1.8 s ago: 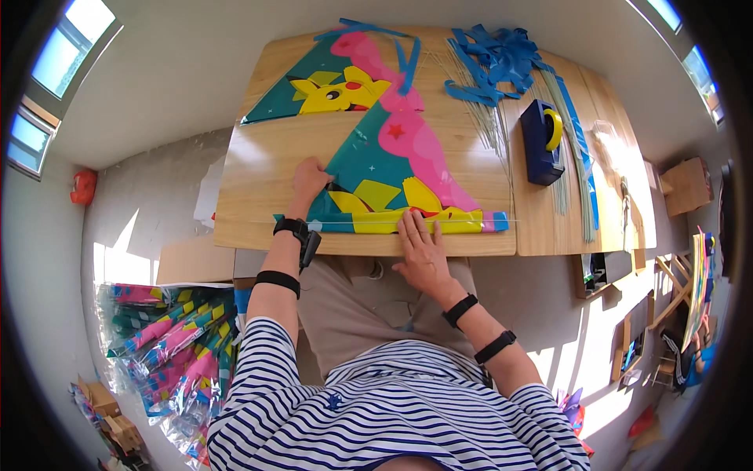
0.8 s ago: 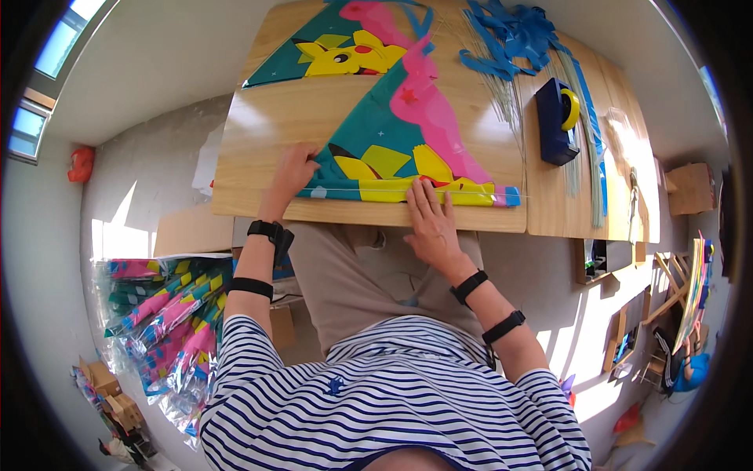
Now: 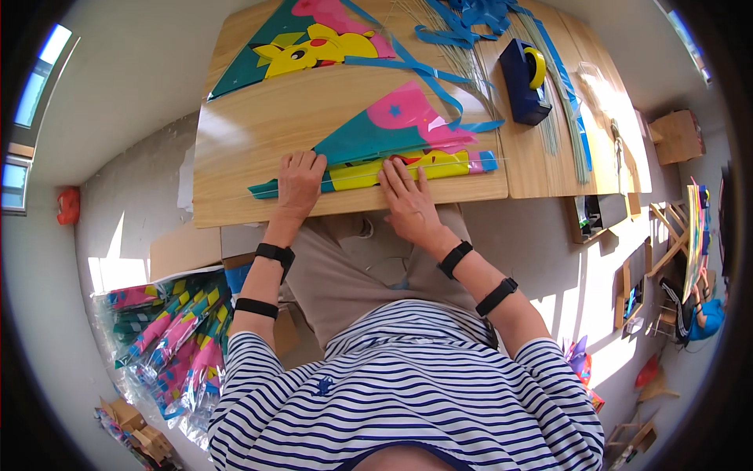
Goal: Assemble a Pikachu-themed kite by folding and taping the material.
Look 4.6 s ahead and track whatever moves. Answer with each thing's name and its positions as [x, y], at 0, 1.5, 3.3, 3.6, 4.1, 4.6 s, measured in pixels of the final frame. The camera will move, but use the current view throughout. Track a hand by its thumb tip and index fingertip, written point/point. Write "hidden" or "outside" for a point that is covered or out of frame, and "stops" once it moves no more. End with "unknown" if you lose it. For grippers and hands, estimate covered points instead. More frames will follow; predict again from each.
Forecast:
teal and pink Pikachu kite: [382, 146] [384, 147] [370, 156] stops
left hand: [318, 168]/[321, 164] [340, 166]/[341, 164] [277, 188]/[273, 184] [276, 187]/[272, 184] [276, 188]/[276, 182] [276, 184]/[277, 180]

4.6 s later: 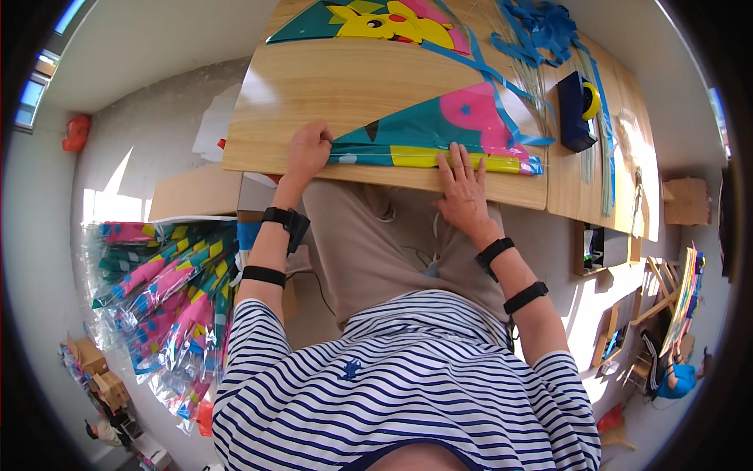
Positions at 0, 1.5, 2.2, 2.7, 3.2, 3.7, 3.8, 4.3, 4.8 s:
teal and pink Pikachu kite: [429, 137] [435, 133] [442, 136] stops
left hand: [325, 142]/[327, 138] [406, 183]/[403, 139] [421, 180]/[423, 149] [420, 148]/[422, 141] [421, 143]/[420, 141] [422, 141]/[421, 140] [423, 141]/[421, 140] [422, 151]/[423, 143] [414, 155]/[416, 145]
right hand: [438, 202]/[443, 154] [428, 198]/[432, 153] [427, 200]/[431, 158] [424, 201]/[431, 161] [423, 201]/[431, 160] [423, 202]/[431, 159] [423, 202]/[431, 159] [426, 200]/[433, 158] [419, 201]/[434, 161]

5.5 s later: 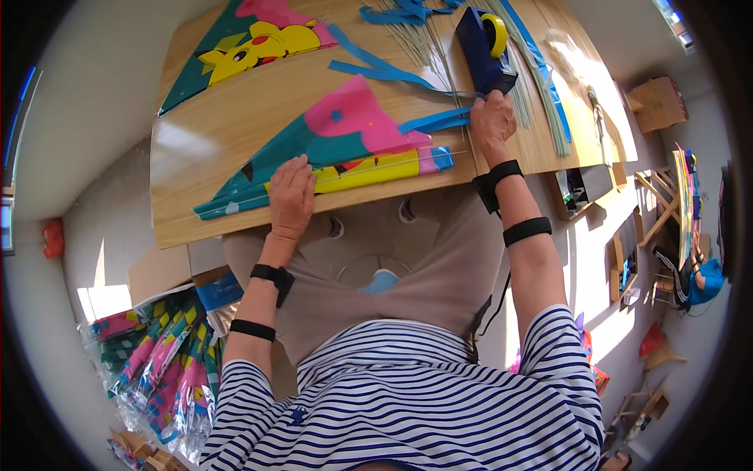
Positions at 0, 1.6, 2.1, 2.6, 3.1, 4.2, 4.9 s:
teal and pink Pikachu kite: [332, 151] [316, 157] [315, 154] [312, 155] [330, 153] [336, 150] [336, 150]
blue ribbon kite tails: [441, 108] [436, 97] [436, 97] [436, 97] [436, 97] [451, 104] [501, 99]
left hand: [310, 177]/[309, 166] [330, 198]/[304, 153] [338, 205]/[316, 155] [339, 208]/[315, 155] [333, 207]/[313, 153] stops
right hand: [482, 100]/[487, 101] [330, 194]/[335, 145] [299, 185]/[295, 142] [318, 151]/[311, 116] [445, 117]/[445, 126] [494, 109]/[499, 104] [556, 84]/[552, 75]

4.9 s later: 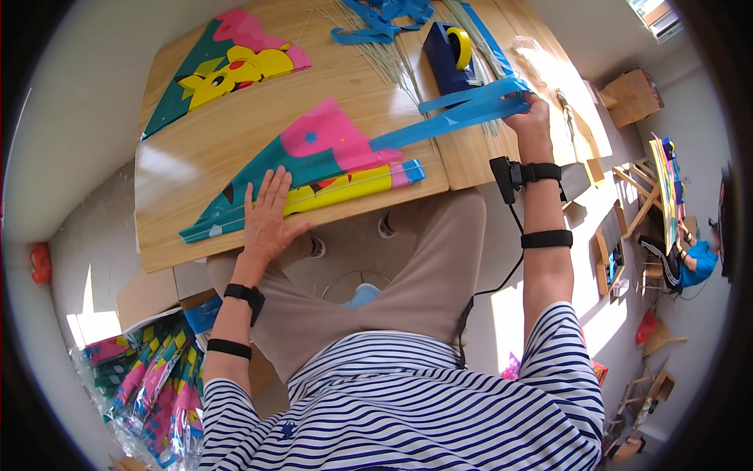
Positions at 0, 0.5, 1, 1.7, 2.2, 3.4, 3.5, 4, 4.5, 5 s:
blue ribbon kite tails: [471, 110] [476, 112] [342, 87] [293, 161] [293, 161] [308, 158] [307, 156] [307, 162] stops
right hand: [524, 89]/[519, 82] [557, 74]/[550, 71] [255, 72]/[258, 74] [334, 201]/[330, 171] [318, 214]/[326, 166] [313, 219]/[323, 168] stops

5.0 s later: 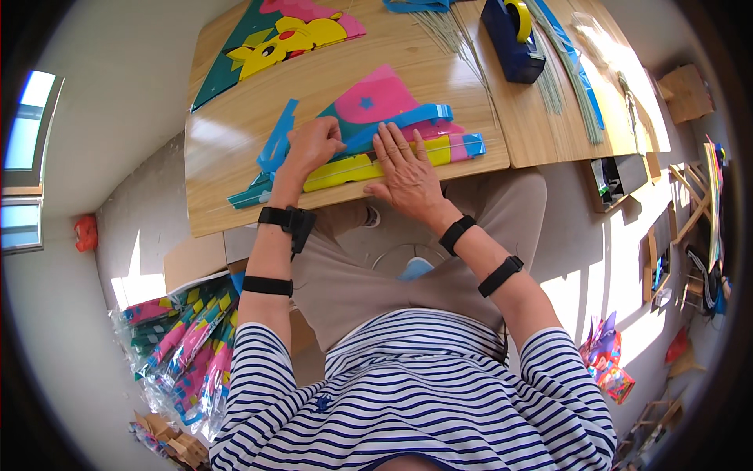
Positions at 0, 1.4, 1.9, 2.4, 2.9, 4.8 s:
teal and pink Pikachu kite: [362, 144] [362, 145] [358, 141] [348, 141] hidden [346, 145]
blue ribbon kite tails: [364, 135] [354, 143] [347, 148] [316, 156] [317, 158] [326, 157]
left hand: [342, 148]/[332, 141] [328, 156]/[321, 151] [296, 175]/[294, 173] [236, 183]/[235, 184] [220, 189]/[217, 191] [219, 195]/[213, 196]

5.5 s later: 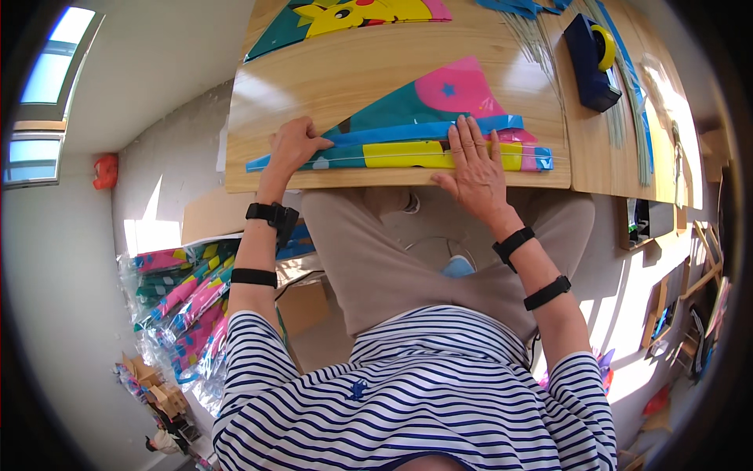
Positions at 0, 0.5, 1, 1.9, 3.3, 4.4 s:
blue ribbon kite tails: [388, 133] [390, 133] [390, 133] [416, 130] [431, 128] [452, 124]
left hand: [329, 145]/[312, 141] [314, 145]/[304, 143] [281, 149]/[278, 147] [377, 132]/[373, 132] [393, 126]/[398, 128] [427, 122]/[395, 124]

